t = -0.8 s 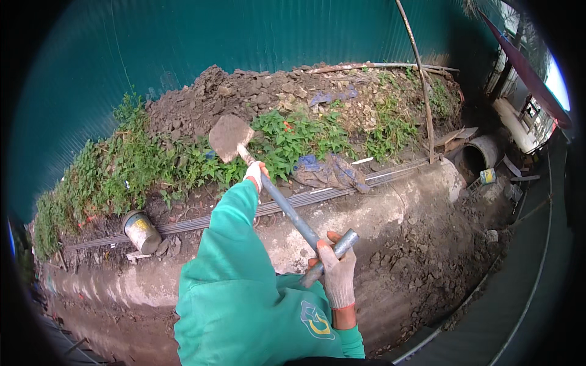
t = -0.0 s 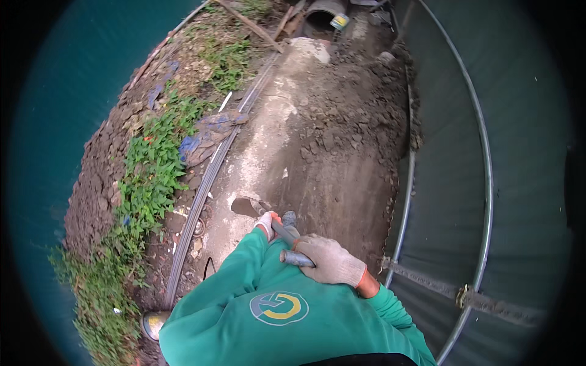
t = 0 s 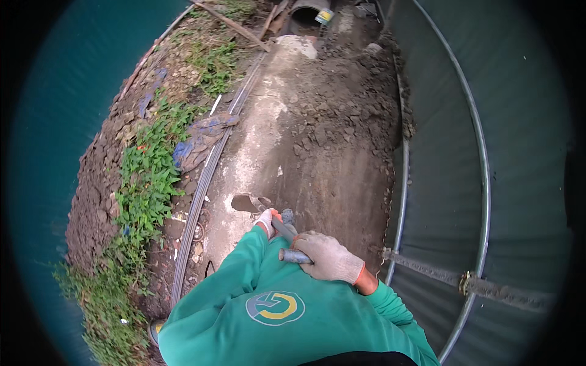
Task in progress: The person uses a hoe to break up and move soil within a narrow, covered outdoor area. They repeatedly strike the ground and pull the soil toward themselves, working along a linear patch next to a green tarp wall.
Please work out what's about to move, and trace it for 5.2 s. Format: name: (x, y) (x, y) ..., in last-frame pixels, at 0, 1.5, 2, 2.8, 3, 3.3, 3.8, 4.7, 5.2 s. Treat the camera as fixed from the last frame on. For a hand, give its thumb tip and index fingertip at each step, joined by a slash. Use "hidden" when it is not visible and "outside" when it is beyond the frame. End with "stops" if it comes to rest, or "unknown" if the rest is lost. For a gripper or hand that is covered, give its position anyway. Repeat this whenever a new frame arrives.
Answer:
shovel with gray metal T-handle: (279, 227) (330, 191) (349, 159) (351, 80) (359, 83) (372, 84) (376, 77) (384, 59) (386, 61)
left hand: (274, 209)/(276, 212) (337, 178)/(342, 169) (350, 118)/(354, 111) (304, 21)/(299, 23) (317, 29)/(312, 31) (343, 31)/(338, 32) (333, 27)/(328, 29) (343, 33)/(339, 37) (354, 48)/(353, 56)
right hand: (304, 261)/(297, 249) (335, 204)/(327, 204) (363, 180)/(353, 178) (379, 114)/(377, 115) (386, 116)/(384, 116) (395, 120)/(392, 121) (392, 103)/(390, 103) (390, 65)/(390, 71) (393, 62)/(392, 67)

